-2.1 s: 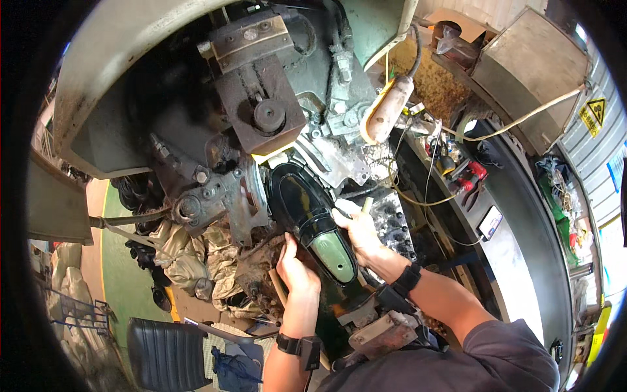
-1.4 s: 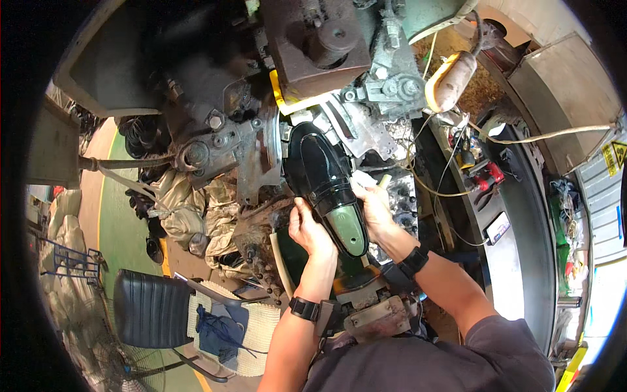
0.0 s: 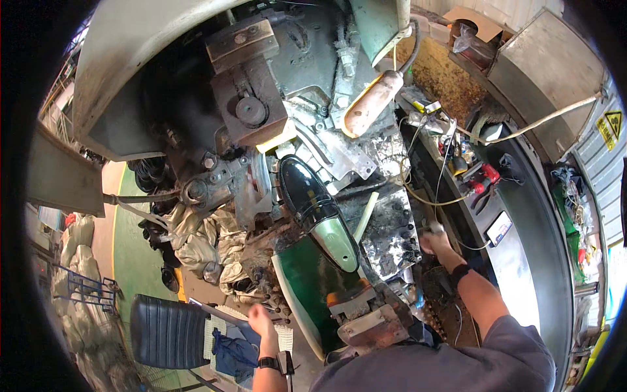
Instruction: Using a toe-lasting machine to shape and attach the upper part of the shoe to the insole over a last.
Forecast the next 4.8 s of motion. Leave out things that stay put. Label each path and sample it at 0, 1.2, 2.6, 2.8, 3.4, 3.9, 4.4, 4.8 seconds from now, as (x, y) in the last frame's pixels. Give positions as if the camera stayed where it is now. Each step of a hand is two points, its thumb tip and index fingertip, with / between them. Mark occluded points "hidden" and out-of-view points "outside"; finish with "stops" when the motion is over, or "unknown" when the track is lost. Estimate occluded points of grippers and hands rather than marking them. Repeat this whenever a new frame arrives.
black loafer on a green last: (317, 211) (303, 214) (308, 222) (309, 222) (317, 226) (322, 228) (322, 221) (350, 289)
left hand: (262, 305)/(263, 305) (342, 232)/(283, 217) (344, 238)/(289, 218) (343, 238)/(288, 218) (345, 239)/(291, 220) (344, 246)/(298, 219) (311, 249)/(306, 235) (327, 255)/(317, 232)
right hand: (422, 232)/(423, 233) (369, 243)/(374, 235) (370, 242)/(374, 239) (371, 242)/(376, 240) (374, 241)/(378, 241) (371, 238)/(380, 236) (327, 258)/(339, 219) (387, 325)/(394, 283)

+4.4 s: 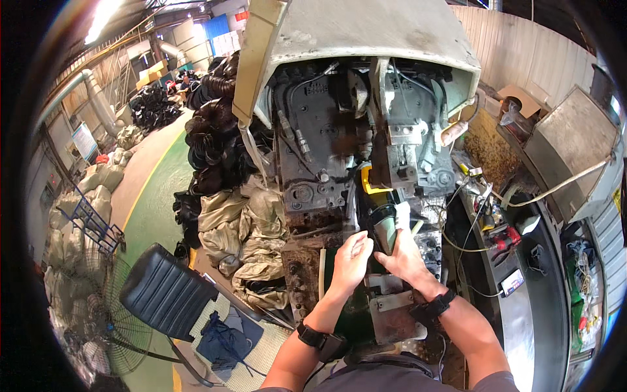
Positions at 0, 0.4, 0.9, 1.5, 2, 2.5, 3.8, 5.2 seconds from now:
black loafer on a green last: (383, 221) (411, 265) (533, 328) (566, 382) stops
black leather shoe upper: (538, 259) (538, 259) (538, 259) (538, 259) (538, 259) (520, 340) (521, 369) (477, 347)
pale green shoe last: (527, 225) (527, 225) (527, 225) (527, 225) (527, 225) (527, 225) (537, 335) (509, 359)
left hand: (368, 241)/(364, 231) (392, 233)/(387, 218) (486, 283)/(483, 283) (480, 316)/(474, 311) (518, 282)/(526, 271) (551, 290)/(551, 287) (511, 368)/(513, 366) (520, 331)/(517, 322)
right hand: (377, 254)/(395, 225) (417, 314)/(433, 273) (504, 341)/(513, 328) (529, 369)/(530, 369) (499, 373)/(506, 367) (532, 357)/(527, 357) (530, 389)/(527, 384) (489, 365)/(510, 361)

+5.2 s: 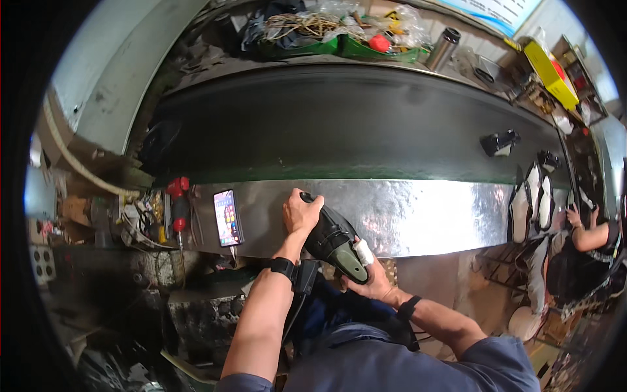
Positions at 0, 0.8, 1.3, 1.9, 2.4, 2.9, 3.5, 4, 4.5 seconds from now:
black leather shoe upper: (329, 233) (203, 390) outside outside stops
pale green shoe last: (347, 260) outside outside outside outside outside stops
left hand: (319, 198)/(304, 196) (154, 381)/(159, 374) outside outside outside/(181, 390) outside/(181, 389) outside (274, 389)/(273, 386) outside
right hand: (345, 280)/(357, 241) (196, 379)/(200, 374) outside/(165, 389) (161, 384)/(161, 383) (163, 382)/(163, 378) (162, 382)/(163, 379) (165, 373)/(165, 367) (176, 344)/(184, 335) (174, 365)/(181, 359)

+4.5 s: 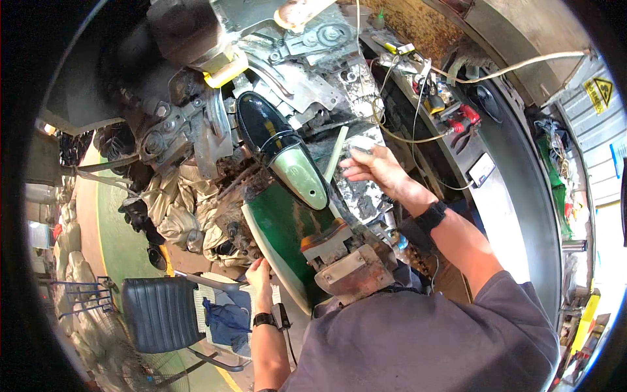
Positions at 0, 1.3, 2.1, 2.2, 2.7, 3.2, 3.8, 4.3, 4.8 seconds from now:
black leather shoe upper: (487, 102) (487, 102) (487, 102) (487, 102) (487, 102) (487, 102) (526, 187) (533, 219) (547, 247)
pale green shoe last: hidden hidden hidden hidden (486, 86) (486, 86) (486, 86) (483, 86) (527, 159)
left hand: (264, 260)/(262, 258) (253, 163)/(277, 151) (253, 170)/(250, 163) (265, 171)/(250, 158) (346, 186)/(324, 157) (484, 218)/(482, 208) (512, 158)/(511, 157) (481, 98)/(470, 83) (507, 157)/(518, 157)
right hand: (354, 150)/(350, 156) (305, 135)/(283, 153) (364, 157)/(362, 142) (417, 160)/(412, 161) (475, 237)/(480, 231) (480, 276)/(495, 261) (517, 265)/(514, 270) (527, 253)/(519, 254) (530, 274)/(524, 268)

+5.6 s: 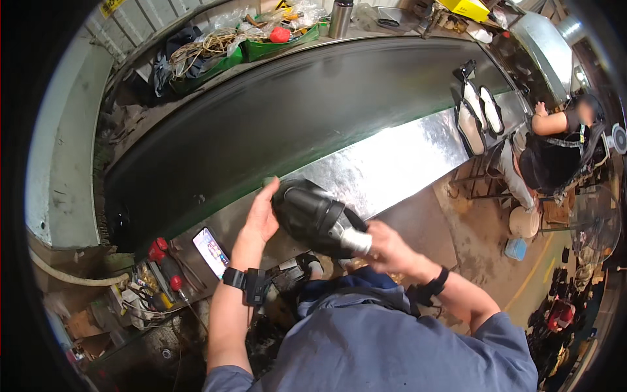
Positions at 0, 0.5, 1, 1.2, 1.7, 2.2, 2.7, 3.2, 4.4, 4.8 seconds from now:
black leather shoe upper: (313, 216) (311, 216) (315, 222) (308, 223) (278, 252) (244, 369) (236, 390) (235, 388) (241, 385) (235, 386)
pale green shoe last: (340, 231) (336, 233) (348, 240) (346, 239) (320, 330) outside outside outside outside outside
left hand: (276, 178)/(290, 182) (274, 181)/(272, 186) (303, 192)/(283, 195) (289, 198)/(275, 203) (223, 302)/(214, 306) outside outside outside outside outside
right hand: (362, 254)/(352, 241) (334, 254)/(342, 213) (351, 258)/(344, 222) (352, 259)/(343, 217) (278, 293)/(267, 274) outside outside outside outside outside

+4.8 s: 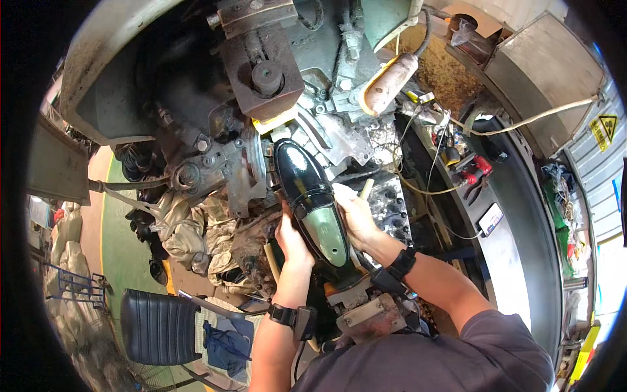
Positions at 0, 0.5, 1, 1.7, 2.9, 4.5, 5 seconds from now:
left hand: (282, 203)/(300, 198) (239, 264)/(227, 257) (237, 254)/(227, 247) (292, 203)/(304, 199) (287, 210)/(298, 202) (286, 211)/(306, 197) (288, 210)/(309, 197)
right hand: (335, 193)/(327, 188) (336, 198)/(320, 200) (339, 196)/(323, 196) (340, 191)/(330, 184) (337, 189)/(331, 190) (341, 191)/(316, 207) (342, 194)/(320, 209)

